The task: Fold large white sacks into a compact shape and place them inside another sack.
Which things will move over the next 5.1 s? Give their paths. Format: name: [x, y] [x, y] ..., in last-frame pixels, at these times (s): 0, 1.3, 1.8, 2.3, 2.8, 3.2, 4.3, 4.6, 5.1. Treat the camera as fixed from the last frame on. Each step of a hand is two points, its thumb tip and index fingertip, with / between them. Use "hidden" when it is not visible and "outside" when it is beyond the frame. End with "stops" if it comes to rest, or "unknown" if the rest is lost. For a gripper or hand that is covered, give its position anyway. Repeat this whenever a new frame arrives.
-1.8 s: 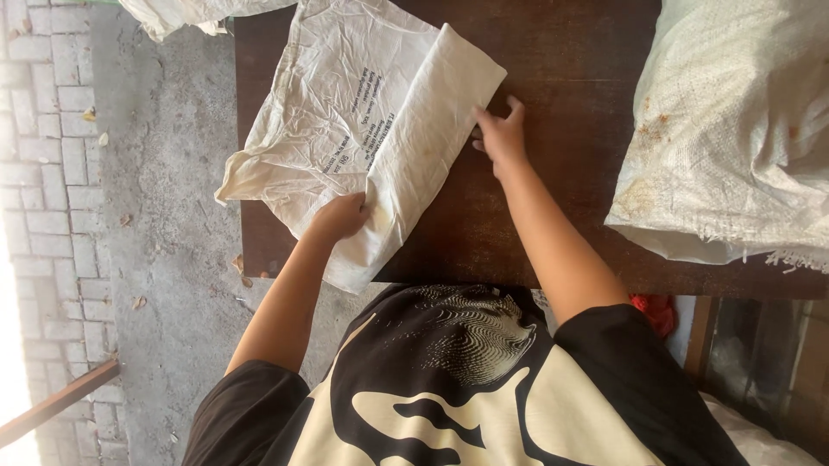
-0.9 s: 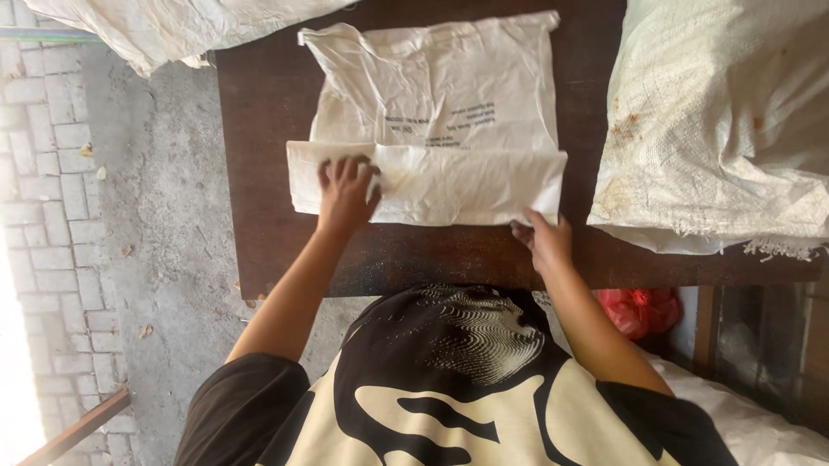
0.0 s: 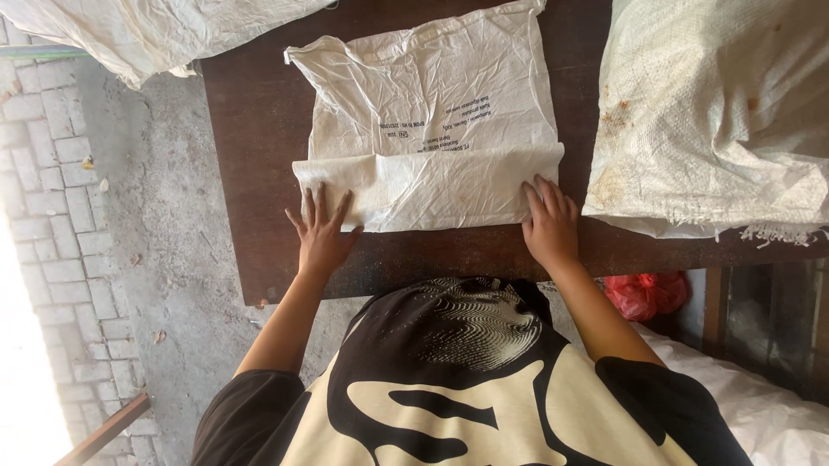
white sack with printed text: [430, 127] [434, 133] [431, 134] [418, 147] [416, 136] [415, 137] [418, 135] [419, 130] [409, 117]
left hand: [364, 228]/[350, 191] [433, 246]/[448, 194] [373, 236]/[376, 193] [329, 234]/[333, 222] [320, 197]/[312, 196] [368, 218]/[394, 189] [347, 216]/[344, 186] [320, 207]/[318, 185] [317, 155]/[316, 149]
right hand: [530, 217]/[527, 183] [456, 240]/[454, 167] [464, 233]/[454, 173] [522, 227]/[511, 216] [524, 180]/[528, 171] [517, 179]/[528, 163] [513, 205]/[512, 176] [517, 196]/[513, 171] [507, 131]/[514, 114]

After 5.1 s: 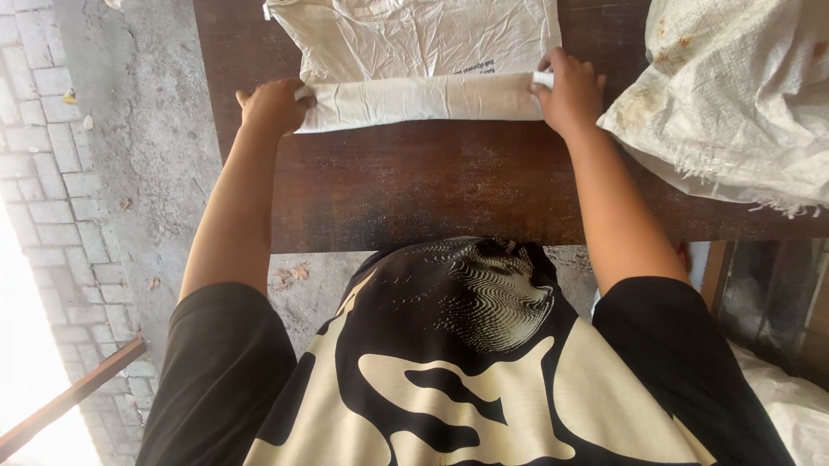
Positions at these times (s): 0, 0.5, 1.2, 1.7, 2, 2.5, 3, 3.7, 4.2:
white sack with printed text: [422, 67] [424, 64] [423, 53] [425, 59] [427, 82] [440, 130] [439, 110] stops
left hand: [318, 105]/[316, 99] [399, 118]/[398, 74] [416, 143]/[415, 83] [402, 115]/[408, 74] [399, 139]/[411, 110] [420, 169]/[417, 165] [420, 132]/[423, 120] [415, 175]/[424, 127] [411, 174]/[415, 123]
right hand: [530, 92]/[540, 73] [501, 84]/[526, 78] [436, 140]/[422, 84] [440, 128]/[423, 80] [450, 133]/[441, 117] [460, 164]/[453, 162] [454, 126]/[451, 116] [475, 176]/[479, 126] [471, 162]/[465, 111]

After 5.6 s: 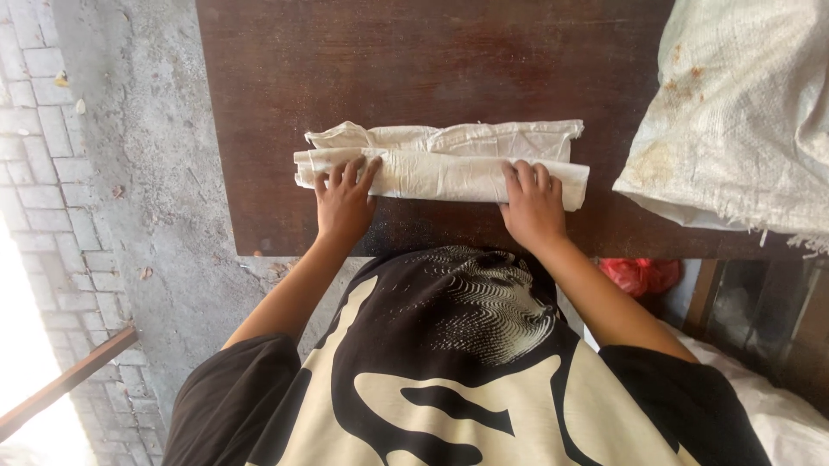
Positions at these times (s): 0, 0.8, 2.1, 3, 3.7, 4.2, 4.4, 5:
white sack with printed text: [443, 163] [439, 122] [440, 122] [433, 109] [470, 112] [453, 138] [444, 140] [494, 84]
left hand: [370, 198]/[377, 159] [390, 132]/[404, 109] [418, 173]/[430, 115] [418, 115]/[428, 80] [445, 53]/[460, 25] [421, 127]/[417, 72] [402, 121]/[393, 97] [472, 157]/[453, 119]
right hand: [501, 209]/[507, 164] [496, 120]/[492, 112] [439, 185]/[449, 120] [473, 146]/[477, 128] [465, 124]/[475, 60] [448, 148]/[456, 121] [436, 155]/[449, 126] [496, 75]/[496, 75]

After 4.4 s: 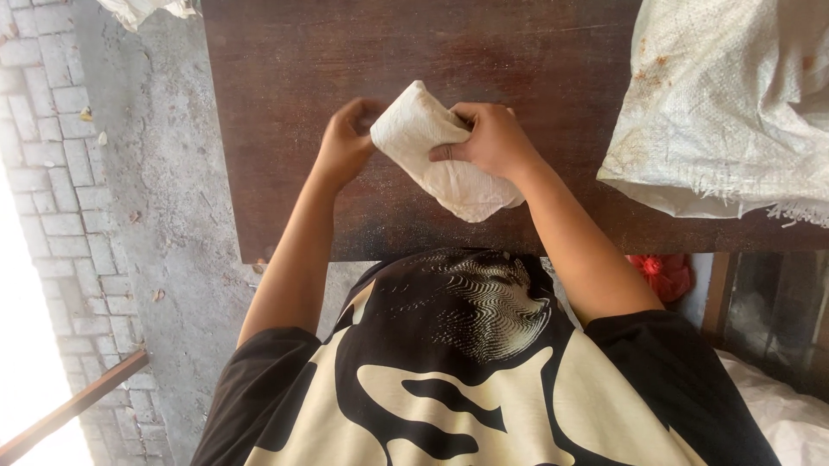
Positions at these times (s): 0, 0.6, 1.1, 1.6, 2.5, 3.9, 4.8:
white sack with printed text: [438, 148] [481, 93] [462, 97] [430, 95] [426, 159] [426, 150] [409, 122]
left hand: [397, 131]/[389, 109] [463, 161]/[445, 127] [466, 157]/[432, 118] [442, 138]/[435, 125] [398, 159]/[420, 121] [413, 206]/[429, 171] [402, 140]/[389, 146]
right hand: [430, 161]/[442, 134] [481, 83]/[484, 85] [462, 91]/[470, 79] [466, 135]/[468, 121] [448, 178]/[453, 144] [474, 190]/[478, 150] [416, 127]/[434, 121]

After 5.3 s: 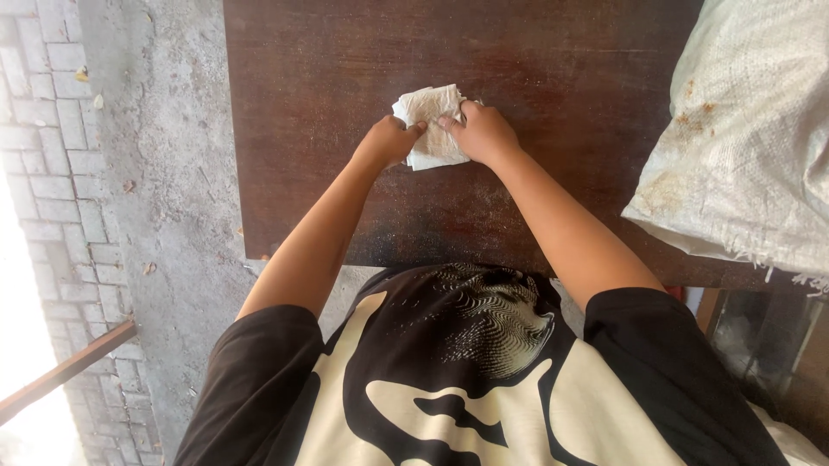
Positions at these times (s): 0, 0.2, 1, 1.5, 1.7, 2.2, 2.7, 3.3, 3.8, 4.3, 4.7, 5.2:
white sack with printed text: [431, 126] [430, 129] [434, 137] [485, 167] [509, 202] [618, 269] outside outside outside hidden hidden hidden
large stained woven sack: [749, 136] [749, 136] [749, 136] [749, 136] [749, 136] [749, 136] [744, 92] [818, 76] [778, 68] [744, 61] [795, 58] outside
left hand: [424, 124]/[404, 151] [424, 126]/[405, 151] [442, 158]/[396, 122] [464, 195]/[462, 165] [489, 204]/[507, 182] [601, 283]/[640, 236] [716, 146]/[731, 112] outside unknown
right hand: [440, 120]/[461, 125] [436, 121]/[460, 125] [444, 162]/[455, 158] [483, 210]/[534, 145] [499, 240]/[533, 166] [597, 303]/[640, 255] outside [818, 188]/outside [813, 158]/outside [748, 79]/outside [729, 20]/outside [735, 51]/[782, 12]

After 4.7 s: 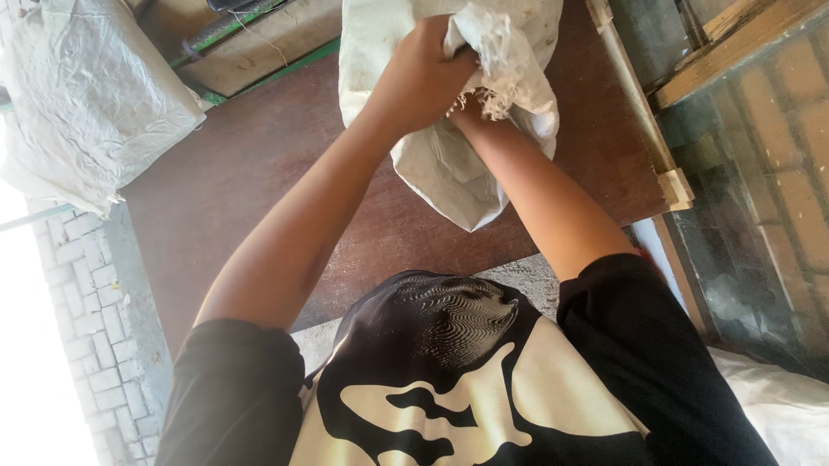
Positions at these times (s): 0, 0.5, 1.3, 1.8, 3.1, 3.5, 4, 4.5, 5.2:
large stained woven sack: [451, 78] [448, 68] [473, 75] [463, 90] [502, 61] [525, 47] stops
plain wrinkled white sack: [91, 101] [91, 101] [91, 101] [91, 101] [91, 101] [91, 101] [91, 101] outside [131, 237]
left hand: [471, 50]/[466, 30] [485, 138]/[491, 101] [530, 235]/[546, 197] [497, 216]/[525, 179] [341, 262]/[344, 242] [296, 222]/[301, 206] [204, 161]/[206, 146] [221, 151]/[216, 133] [353, 296]/[359, 267]
right hand: [436, 63]/[450, 27] [447, 81]/[459, 43] [451, 145]/[459, 108] [454, 192]/[460, 157] [419, 216]/[411, 170] [429, 209]/[459, 154] [441, 219]/[470, 165] [440, 221]/[467, 164] [341, 225]/[354, 193]

